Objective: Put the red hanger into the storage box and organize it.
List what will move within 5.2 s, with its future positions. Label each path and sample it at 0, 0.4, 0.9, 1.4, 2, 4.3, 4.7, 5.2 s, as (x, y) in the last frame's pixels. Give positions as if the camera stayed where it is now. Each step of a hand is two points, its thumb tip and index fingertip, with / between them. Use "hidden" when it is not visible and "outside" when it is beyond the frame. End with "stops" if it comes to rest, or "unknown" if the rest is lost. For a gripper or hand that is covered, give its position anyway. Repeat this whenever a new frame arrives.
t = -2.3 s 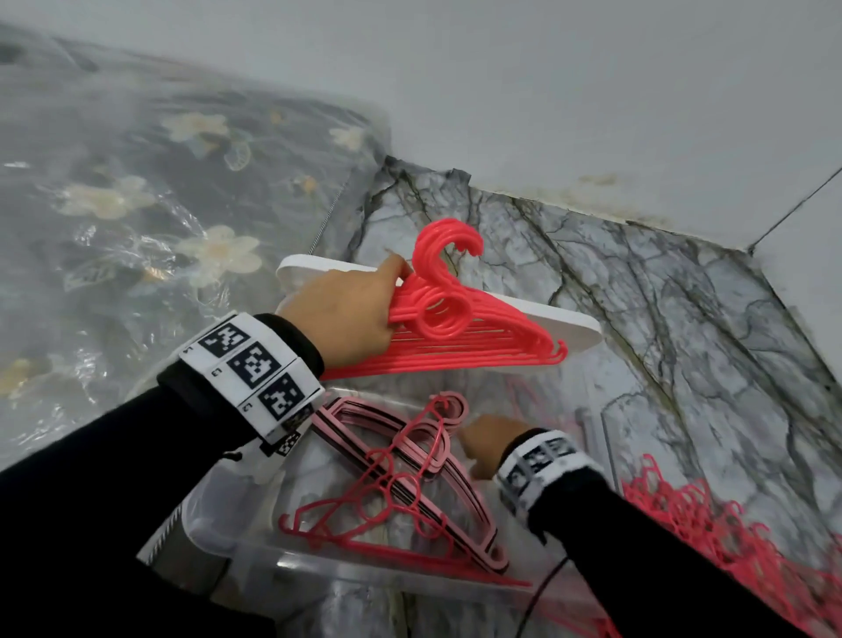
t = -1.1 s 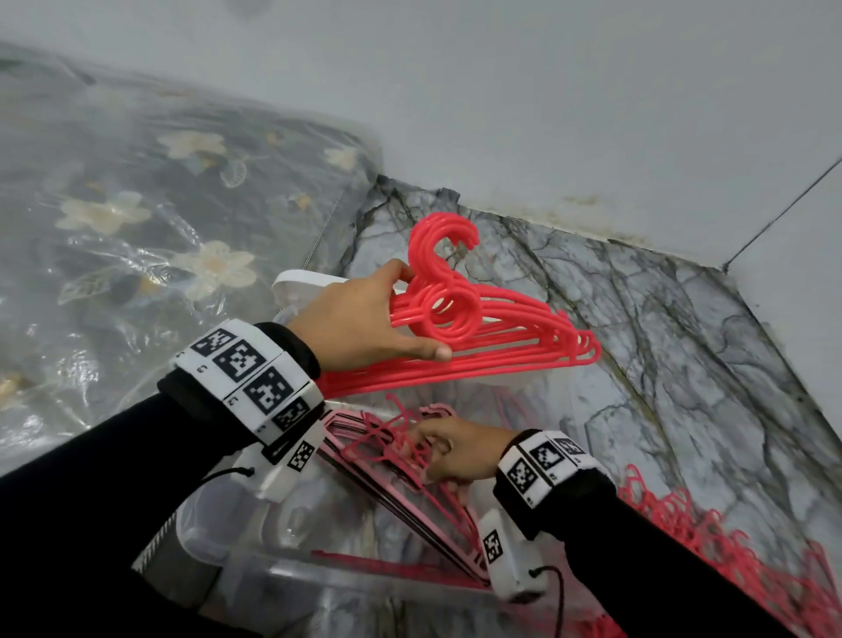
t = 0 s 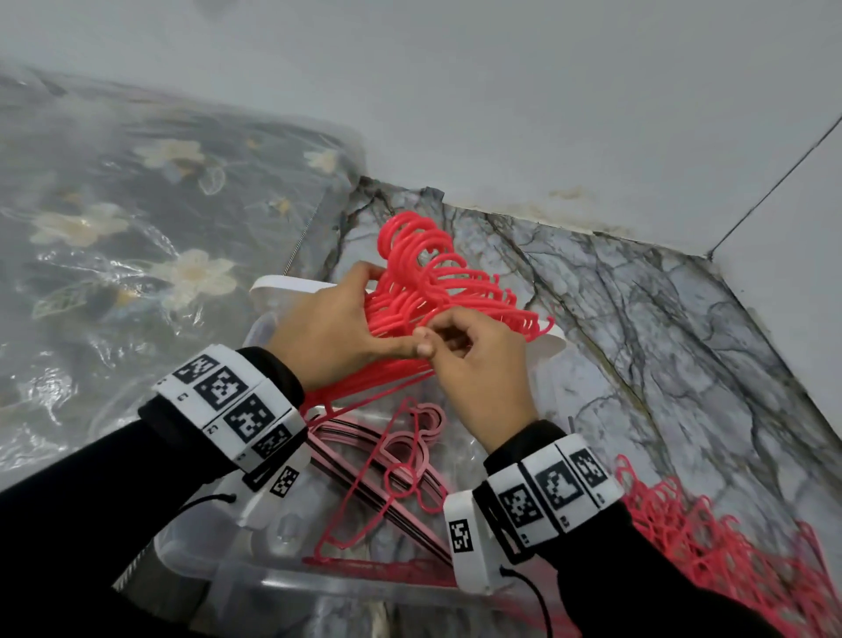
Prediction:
neat stack of red hangers: (424, 300) (429, 307) (429, 316) (438, 318) (426, 302) (423, 313) (412, 296) (415, 329)
single red hanger: (388, 484) (388, 484) (388, 484) (369, 478) (353, 465) hidden hidden hidden
single red hanger: (395, 571) (395, 571) (395, 571) (395, 571) (395, 571) (377, 555) (376, 459) (415, 364)
left hand: (438, 348)/(395, 275) (399, 336)/(397, 284) (383, 336)/(396, 280) (393, 335)/(404, 278) (404, 338)/(391, 268) (389, 332)/(395, 274) (380, 318)/(380, 258) (387, 354)/(397, 291)
right hand: (418, 330)/(421, 336) (433, 329)/(434, 338) (437, 449)/(426, 443) (413, 458)/(396, 444) (419, 408)/(409, 406) (412, 547)/(417, 548) (418, 443)/(416, 440) (485, 353)/(485, 349)

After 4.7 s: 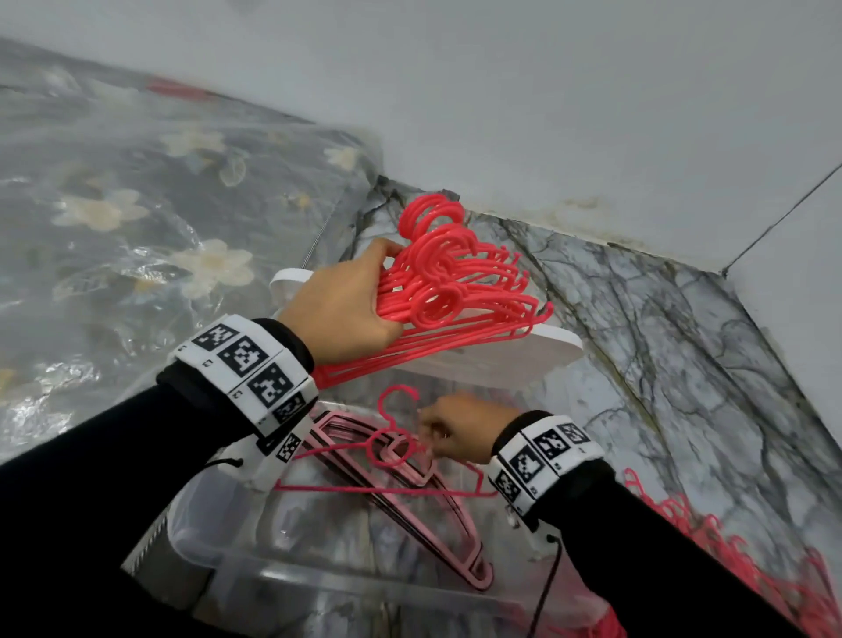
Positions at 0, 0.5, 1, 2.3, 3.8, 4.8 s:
neat stack of red hangers: (437, 296) (444, 331) (455, 335) (446, 388) (373, 501) (369, 533)
single red hanger: (391, 458) (438, 363) (456, 381) hidden hidden hidden
left hand: (404, 317)/(407, 257) (408, 353)/(422, 291) (440, 378)/(426, 290) (429, 392)/(425, 337) (335, 494)/(342, 484) (334, 526)/(330, 518)
right hand: (431, 445)/(429, 442) (507, 357)/(507, 354) (515, 354)/(512, 350) (472, 366)/(460, 350) (383, 502)/(380, 483) (441, 518)/(419, 518)

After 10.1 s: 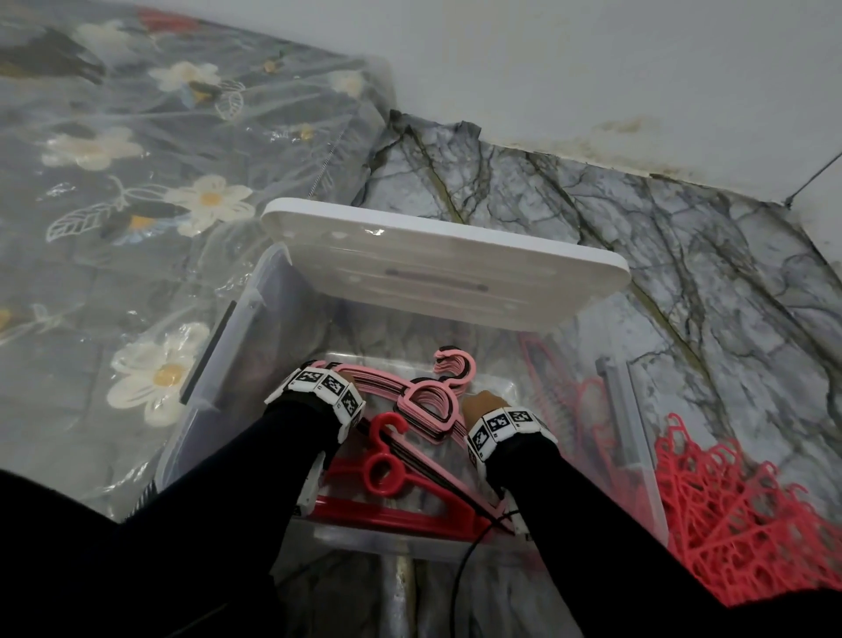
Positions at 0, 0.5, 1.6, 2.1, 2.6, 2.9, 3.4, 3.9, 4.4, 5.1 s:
tangled bunch of red hangers: (739, 524) (739, 524) (729, 553) (708, 547) (717, 551) (719, 553) (701, 545) (698, 533) (693, 523) (710, 508)
left hand: (342, 425)/(349, 413) (483, 280)/(467, 286) unknown
right hand: (461, 433)/(458, 419) (583, 301)/(598, 299) (769, 619)/outside (765, 591)/(818, 588) (750, 612)/(749, 610) (745, 599)/(797, 590) (746, 575)/(823, 600) (726, 550)/(781, 557) (712, 544)/(754, 584) (694, 538)/(728, 538)

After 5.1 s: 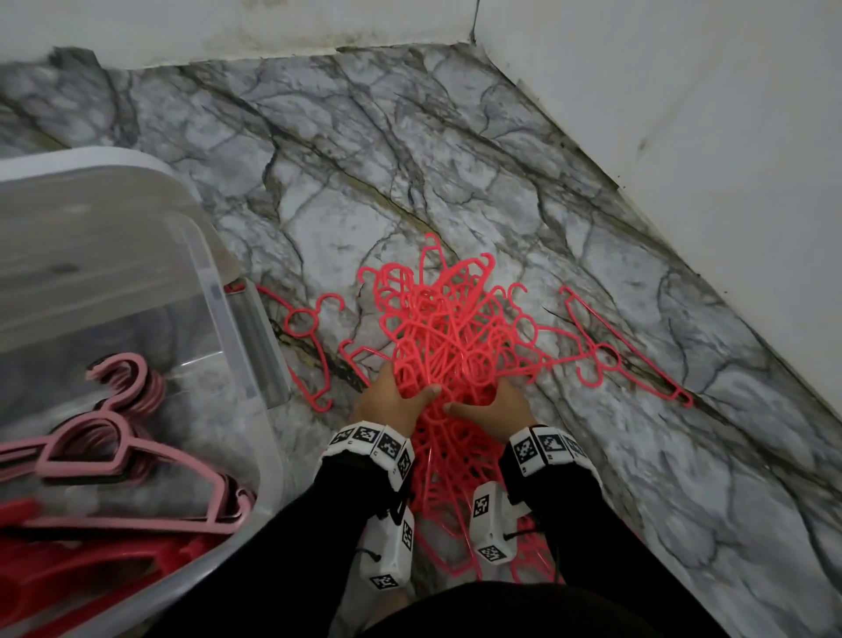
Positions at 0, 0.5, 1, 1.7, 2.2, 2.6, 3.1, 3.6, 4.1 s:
tangled bunch of red hangers: (450, 366) (453, 351) (468, 320) outside hidden outside outside outside outside
left hand: (438, 381)/(396, 365) (451, 374)/(415, 358) (462, 359)/(420, 334) (432, 78)/(364, 29) unknown
right hand: (442, 404)/(482, 379) (444, 388)/(482, 357) (457, 370)/(484, 341) (393, 50)/(502, 26) unknown

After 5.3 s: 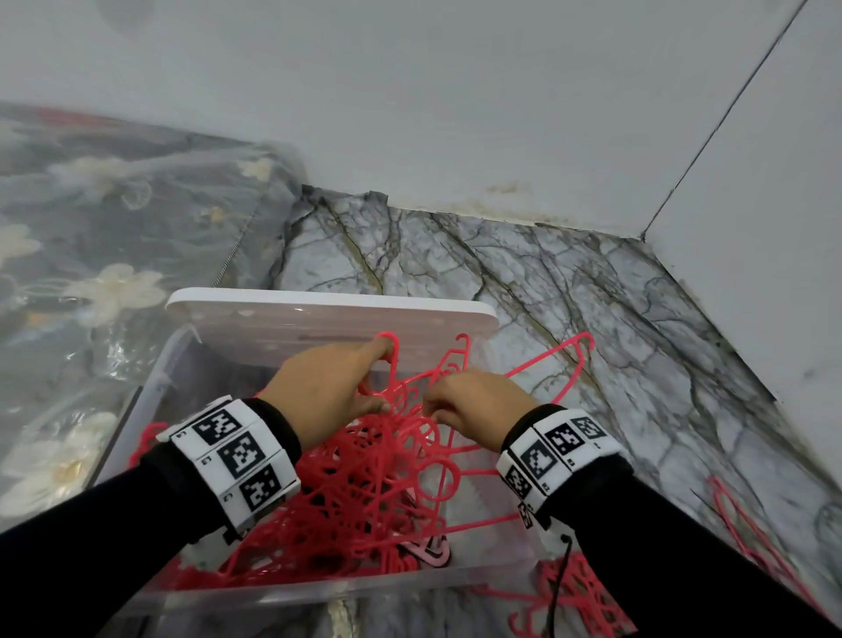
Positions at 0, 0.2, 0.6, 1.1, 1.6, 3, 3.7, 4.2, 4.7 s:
tangled bunch of red hangers: (362, 474) (351, 463) (361, 469) (353, 465) (369, 480) (378, 478) (386, 478) (355, 453) (347, 458)
left hand: (396, 401)/(393, 351) (376, 366)/(364, 321) (380, 375)/(393, 332) (343, 341)/(314, 344) (403, 408)/(403, 386) (401, 430)/(394, 406) (437, 400)/(412, 336) (471, 487)/(483, 455) (480, 482)/(471, 479)
right hand: (433, 410)/(423, 410) (452, 380)/(441, 378) (459, 391)/(443, 391) (474, 369)/(455, 373) (437, 381)/(420, 384) (527, 420)/(524, 419) (509, 367)/(506, 370) (474, 366)/(471, 369) (473, 373)/(472, 362)

